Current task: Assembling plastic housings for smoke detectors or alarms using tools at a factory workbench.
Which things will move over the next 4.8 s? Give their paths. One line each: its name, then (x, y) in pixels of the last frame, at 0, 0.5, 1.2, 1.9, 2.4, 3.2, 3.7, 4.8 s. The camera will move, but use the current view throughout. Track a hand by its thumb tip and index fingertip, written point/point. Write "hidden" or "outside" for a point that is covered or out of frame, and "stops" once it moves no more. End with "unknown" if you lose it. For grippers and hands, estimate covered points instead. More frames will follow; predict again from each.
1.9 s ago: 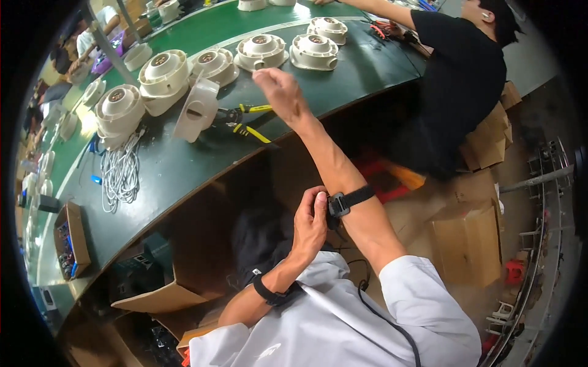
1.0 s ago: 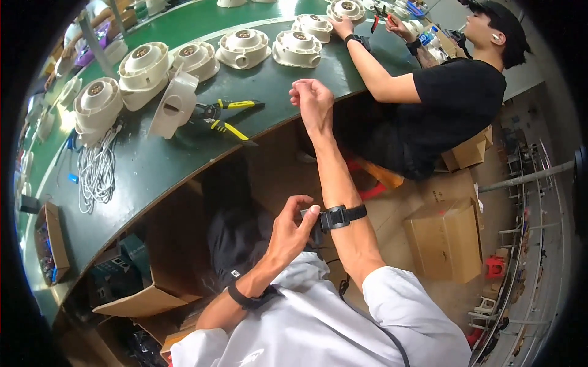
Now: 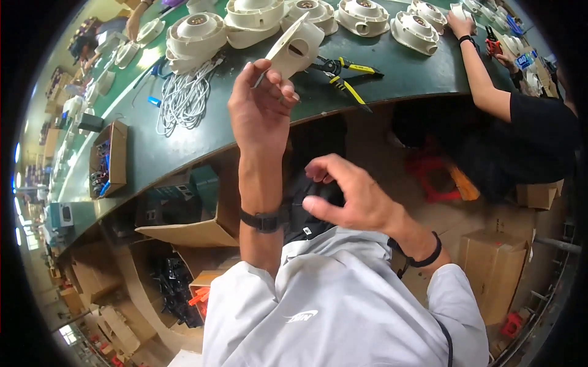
yellow and black pliers: (338, 73) (338, 73) (338, 73) (338, 73) (346, 67) (345, 58) stops
left hand: (250, 66)/(268, 62) (238, 76)/(235, 74) (288, 72)/(263, 53) (305, 71)/(281, 39) (313, 54)/(293, 49) (292, 32)/(287, 35) (315, 9)/(288, 26) (281, 50)/(268, 37)
right hand: (314, 201)/(314, 169) (287, 223)/(284, 214) (281, 197)/(282, 182) (338, 101)/(353, 65) (341, 82)/(362, 64) (335, 78)/(347, 61) stops

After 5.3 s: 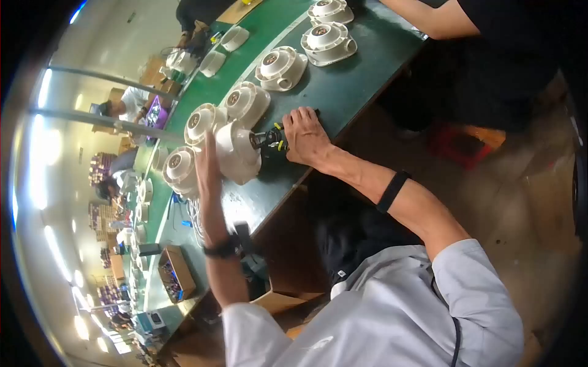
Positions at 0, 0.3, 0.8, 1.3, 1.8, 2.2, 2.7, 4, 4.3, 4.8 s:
white plastic housing: (237, 152) (231, 157) (225, 160) (228, 162) (238, 161) (231, 165) (233, 170) (231, 166) (227, 170) (232, 166)
yellow and black pliers: (276, 138) (270, 143) (266, 145) (269, 143) (277, 144) (280, 139) (276, 138) (264, 152) (260, 150) (270, 145)
left hand: (206, 141)/(215, 145) (214, 159)/(213, 162) (215, 171)/(216, 162) (212, 123)/(221, 138) (224, 141)/(226, 154) (202, 151)/(219, 160) (197, 175)/(209, 167) (205, 150)/(213, 152) (205, 144)/(214, 143) (202, 170)/(222, 168)
right hand: (286, 144)/(282, 127) (288, 145)/(284, 129) (283, 148)/(279, 129) (287, 146)/(281, 130) (298, 146)/(287, 131) (294, 142)/(288, 135) (283, 146)/(276, 117) (275, 146)/(272, 135) (280, 149)/(271, 136) (282, 149)/(273, 133)

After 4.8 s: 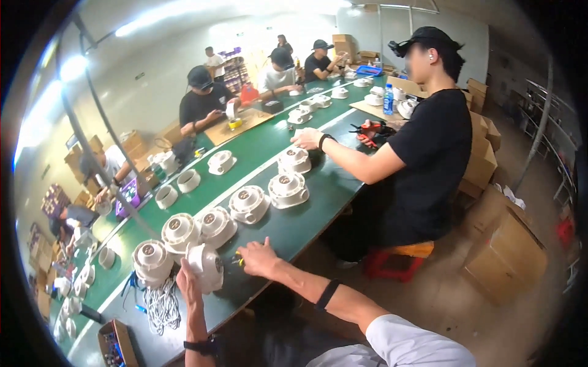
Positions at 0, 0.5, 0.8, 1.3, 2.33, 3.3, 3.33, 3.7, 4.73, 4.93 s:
left hand: (182, 261)/(196, 266) (174, 264)/(188, 262) (184, 260)/(199, 264) (195, 250)/(200, 258) (201, 232)/(197, 245) (198, 247)/(201, 260) (197, 248)/(201, 260) (188, 246)/(196, 264) (179, 247)/(187, 263) (187, 247)/(191, 265)
right hand: (248, 264)/(243, 251) (252, 255)/(244, 238) (253, 258)/(247, 236) (252, 255)/(248, 236) (249, 255)/(248, 246) (252, 264)/(250, 243) (252, 264)/(250, 242) (249, 259)/(246, 243) stops

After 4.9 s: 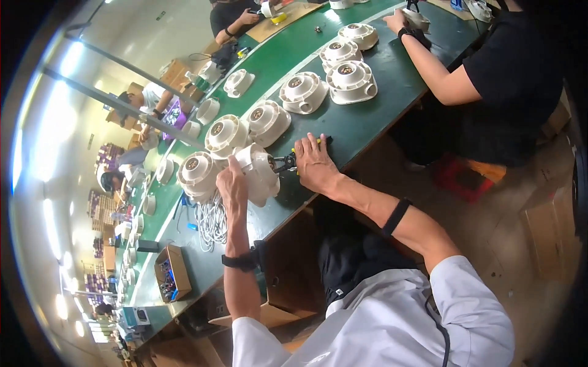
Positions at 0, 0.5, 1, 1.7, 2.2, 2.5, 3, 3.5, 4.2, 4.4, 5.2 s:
white plastic housing: (257, 172) (256, 175) (254, 174) (252, 170) (256, 171) (256, 171) (256, 184) (256, 187) (259, 190) (263, 186) (259, 190)
yellow and black pliers: (290, 161) (290, 161) (287, 163) (288, 162) (288, 161) (287, 163) (288, 177) (286, 182) (291, 189) (295, 187) (282, 169)
left hand: (230, 153)/(239, 173) (229, 147)/(232, 162) (229, 157)/(239, 160) (249, 132)/(244, 145) (251, 149)/(245, 154) (252, 137)/(248, 150) (248, 155)/(244, 160) (250, 157)/(245, 160) (254, 159)/(248, 164) (254, 159)/(247, 162) (226, 166)/(244, 173)
right hand: (303, 164)/(301, 141) (302, 161)/(301, 150) (301, 162)/(301, 150) (301, 160)/(301, 151) (302, 160)/(301, 151) (301, 160)/(300, 149) (305, 186)/(305, 184) (308, 188)/(307, 182) (309, 195)/(311, 190) (312, 194)/(316, 190) (297, 163)/(292, 143)

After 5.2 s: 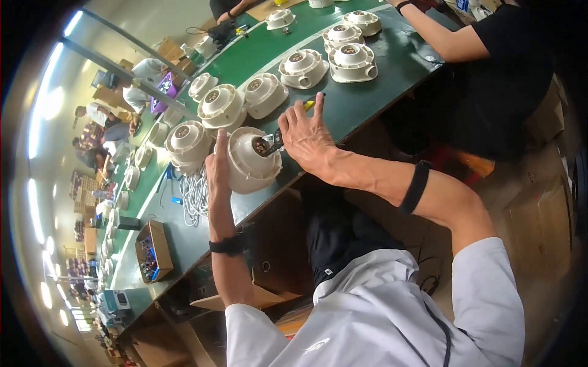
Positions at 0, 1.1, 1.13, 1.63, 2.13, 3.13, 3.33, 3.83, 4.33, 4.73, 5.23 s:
white plastic housing: (252, 160) (261, 161) (261, 159) (252, 159) (247, 156) (259, 154) (258, 152) (260, 151) (249, 157) (257, 159) (257, 162)
yellow and black pliers: (278, 139) (297, 149) (295, 144) (287, 138) (279, 124) (300, 141) (299, 133) (305, 143) (289, 116) (277, 133) (307, 108)
left hand: (220, 132)/(237, 143) (251, 136)/(250, 143) (253, 136)/(251, 142) (230, 141)/(239, 142) (225, 149)/(236, 146) (250, 144)/(254, 141) (251, 140)/(255, 139) (249, 140)/(254, 139) (221, 148)/(234, 144) (230, 151)/(246, 148) (224, 161)/(240, 159)
right hand: (294, 133)/(291, 113) (319, 149)/(318, 137) (317, 143)/(316, 128) (304, 139)/(296, 119) (297, 127)/(286, 102) (319, 140)/(327, 140) (313, 130)/(314, 113) (322, 149)/(326, 147) (312, 114)/(295, 91) (292, 120)/(275, 104) (318, 118)/(313, 103)

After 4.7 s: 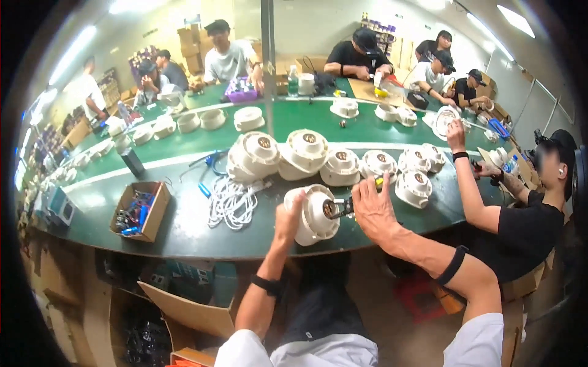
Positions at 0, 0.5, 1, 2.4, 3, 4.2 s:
white plastic housing: (314, 214) (307, 215) (283, 226) (207, 111) (213, 93) hidden
yellow and black pliers: (347, 206) (369, 200) (351, 206) (361, 206) stops
white plastic housing: (256, 153) (256, 153) (256, 153) (256, 154) (253, 127) (196, 174)
left hand: (302, 192)/(307, 198) (286, 195)/(292, 201) (260, 221)/(263, 222) (194, 105)/(194, 112) (199, 92)/(201, 97) (178, 177)/(188, 178)
right hand: (361, 204)/(360, 185) (371, 212)/(373, 199) (341, 211)/(358, 201) (277, 168)/(270, 176) (281, 141)/(275, 151) (282, 199)/(281, 201)

